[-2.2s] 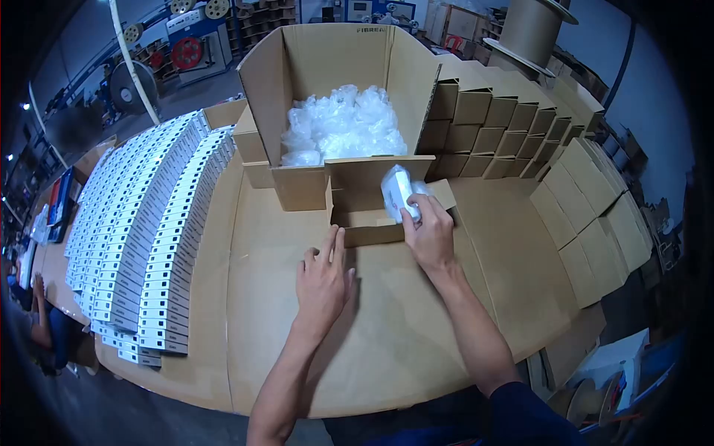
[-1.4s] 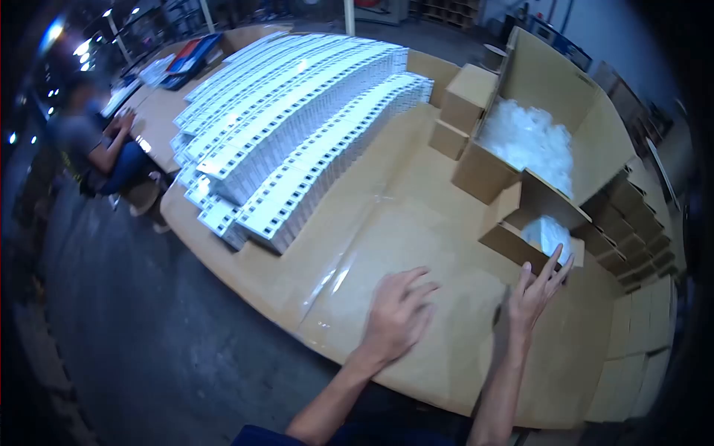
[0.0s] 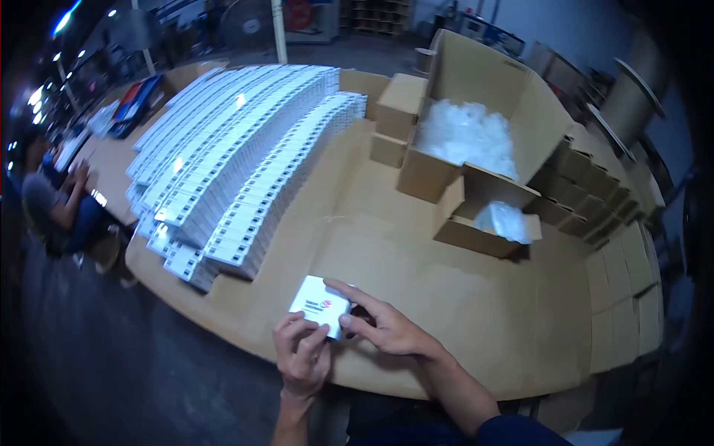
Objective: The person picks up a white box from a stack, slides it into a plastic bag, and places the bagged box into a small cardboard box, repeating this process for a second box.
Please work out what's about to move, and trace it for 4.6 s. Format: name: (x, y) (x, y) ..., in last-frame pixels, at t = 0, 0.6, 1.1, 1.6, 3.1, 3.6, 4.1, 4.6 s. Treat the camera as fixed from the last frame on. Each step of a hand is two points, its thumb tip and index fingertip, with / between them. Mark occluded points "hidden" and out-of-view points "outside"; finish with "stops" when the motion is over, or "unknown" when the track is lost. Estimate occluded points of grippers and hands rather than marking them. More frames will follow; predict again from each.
white square box with logo: (320, 307) (515, 179) (520, 151) (499, 239) (482, 350) (489, 346) (485, 348) (491, 350)
clear plastic bag: hidden hidden (464, 113) (494, 269) (473, 366) (484, 354) (482, 356) (479, 344)
left hand: (325, 337)/(325, 329) (460, 122)/(443, 118) (462, 115)/(456, 106) (473, 264)/(478, 247) (474, 364)/(467, 359) (489, 350)/(496, 335) (484, 350)/(488, 344) (479, 347)/(467, 325)
right hand: (342, 323)/(329, 292) (522, 188)/(513, 178) (517, 160)/(515, 144) (516, 258)/(511, 260) (481, 369)/(482, 363) (484, 363)/(487, 359) (483, 365)/(484, 361) (487, 359)/(487, 357)

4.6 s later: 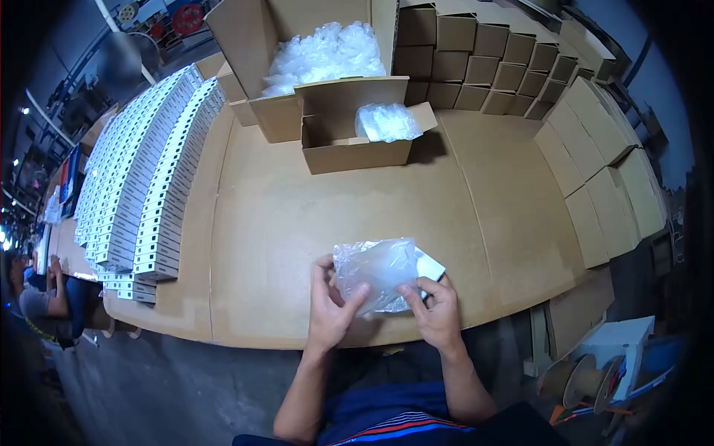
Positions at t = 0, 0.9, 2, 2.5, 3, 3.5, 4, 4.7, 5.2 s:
white square box with logo: (416, 275) (455, 251) (372, 257) (385, 262) (380, 273) (380, 272) (384, 267) (362, 277) (374, 272)
clear plastic bag: (375, 275) (375, 296) (373, 305) (384, 309) (382, 317) (382, 317) (386, 308) (371, 295) (374, 274)
left hand: (364, 280)/(343, 257) (373, 308)/(361, 286) (381, 312)/(367, 286) (353, 292)/(363, 279) (344, 285)/(364, 279) (345, 282)/(354, 278) (332, 281)/(341, 283) (325, 274)/(327, 270) (336, 278)/(335, 273)
right hand: (399, 290)/(403, 287) (462, 268)/(496, 232) (394, 256)/(402, 235) (403, 242)/(408, 233) (395, 250)/(398, 241) (403, 260)/(401, 240) (405, 257)/(406, 234) (401, 269)/(394, 256) (407, 259)/(403, 247)

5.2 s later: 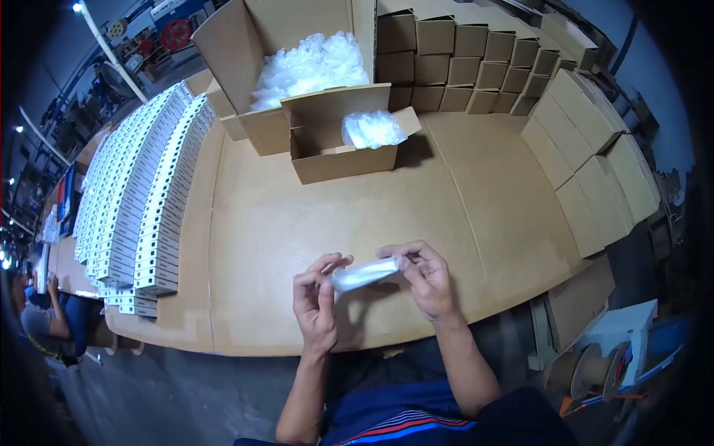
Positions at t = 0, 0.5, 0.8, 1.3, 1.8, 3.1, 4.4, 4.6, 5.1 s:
white square box with logo: (365, 274) (369, 277) (366, 278) (362, 283) (371, 279) (340, 123) (344, 135) stops
clear plastic bag: (365, 277) (367, 277) (365, 277) (362, 281) (368, 281) (338, 119) (343, 133) stops
white square box with logo: hidden hidden hidden hidden hidden (144, 270) (134, 293) (138, 300) (147, 299)
left hand: (328, 282)/(327, 277) (354, 284)/(341, 254) (334, 272)/(352, 272) (319, 270)/(334, 277) (356, 288)/(356, 267) (335, 177)/(332, 157) (156, 306)/(138, 289) (155, 307)/(140, 292) (172, 320)/(159, 311)
right hand: (396, 260)/(392, 249) (381, 283)/(383, 264) (384, 278)/(381, 267) (375, 293)/(376, 273) (384, 287)/(388, 267) (342, 133)/(346, 124) (170, 283)/(150, 272) (168, 285)/(152, 272) (175, 301)/(162, 266)

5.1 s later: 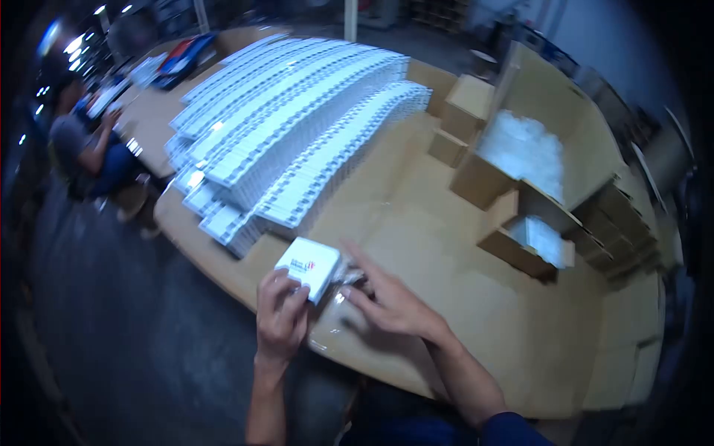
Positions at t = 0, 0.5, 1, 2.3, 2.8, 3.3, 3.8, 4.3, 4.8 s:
white square box with logo: (307, 269) (544, 222) (570, 141) (557, 331) (548, 356) (538, 359) (542, 365) (538, 367) (533, 361)
clear plastic bag: hidden hidden hidden (518, 353) (509, 366) (501, 363) (516, 371) (520, 343) (507, 347)
left hand: (305, 299)/(308, 287) (515, 209)/(519, 192) (506, 130)/(502, 123) (477, 334)/(478, 315) (509, 352)/(502, 351) (512, 360)/(512, 354) (518, 359)/(524, 355) (500, 351)/(491, 329) (505, 366)/(502, 342)
right hand: (345, 293)/(345, 242) (539, 240)/(530, 232) (563, 150)/(560, 134) (539, 347)/(537, 343) (524, 370)/(523, 355) (522, 365)/(511, 368) (520, 373)/(520, 371) (527, 370)/(516, 365) (508, 372)/(507, 370)

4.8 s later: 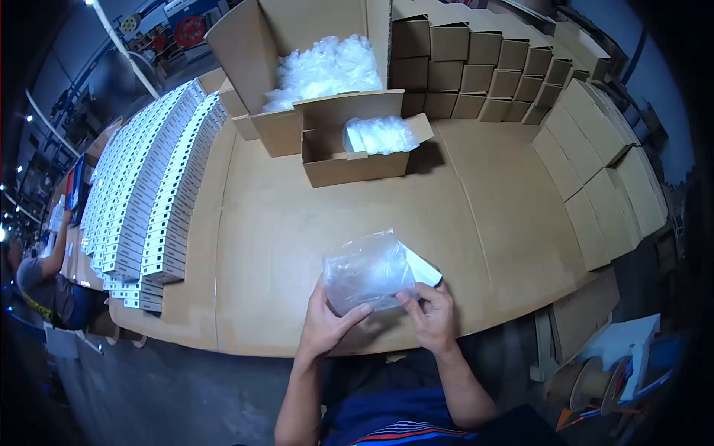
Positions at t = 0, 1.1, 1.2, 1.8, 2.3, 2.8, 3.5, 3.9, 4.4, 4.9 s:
white square box with logo: (413, 273) (381, 278) (377, 266) (362, 269) (356, 276) (353, 280) (364, 288) (366, 292) (367, 287) (367, 297)
clear plastic bag: (367, 273) (369, 305) (373, 306) (371, 307) (364, 303) (359, 302) (356, 284) (361, 291) (362, 286) (366, 298)
left hand: (368, 297)/(353, 272) (369, 315)/(362, 288) (373, 315)/(364, 287) (358, 305)/(354, 280) (326, 291)/(340, 274) (316, 291)/(321, 265) (318, 290)/(320, 259) (351, 294)/(355, 282) (340, 281)/(351, 278) (328, 280)/(334, 290)
right hand: (395, 297)/(398, 295) (409, 282)/(396, 269) (405, 275)/(389, 270) (389, 263)/(373, 257) (391, 277)/(389, 270) (390, 280)/(385, 270) (381, 288)/(386, 258) (379, 296)/(377, 274) (382, 302)/(377, 287) (384, 304)/(383, 284)

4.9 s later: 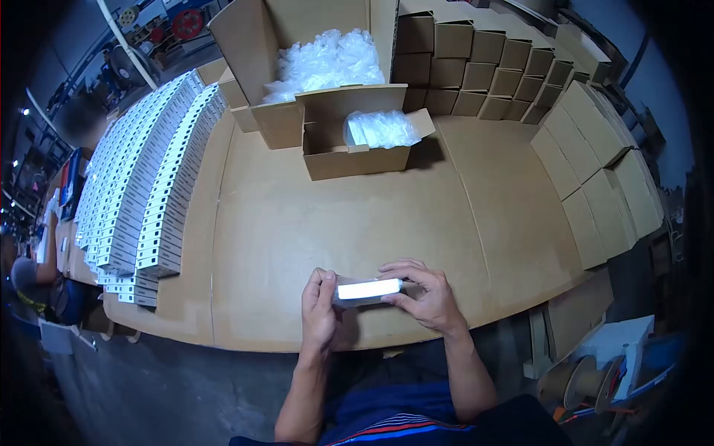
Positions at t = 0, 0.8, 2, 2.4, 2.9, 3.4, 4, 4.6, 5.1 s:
white square box with logo: (368, 291) (370, 281) (343, 122) (347, 134) stops
clear plastic bag: (367, 292) (363, 282) (342, 118) (346, 131) stops
white square box with logo: hidden hidden (158, 267) (158, 267) (158, 267) (158, 267) (164, 279) (227, 226) (344, 54)
left hand: (328, 274)/(334, 284) (358, 289)/(346, 271) (339, 186)/(344, 150) (339, 191)/(343, 162) (327, 224)/(329, 178) (184, 304)/(162, 288) (160, 292)/(150, 278) (223, 255)/(211, 243) (283, 72)/(285, 65)
right hand: (386, 298)/(385, 278) (390, 291)/(389, 272) (346, 131)/(354, 123) (352, 139)/(353, 135) (348, 150)/(360, 140) (201, 266)/(180, 243) (176, 264)/(157, 251) (219, 229)/(210, 217) (328, 63)/(318, 57)

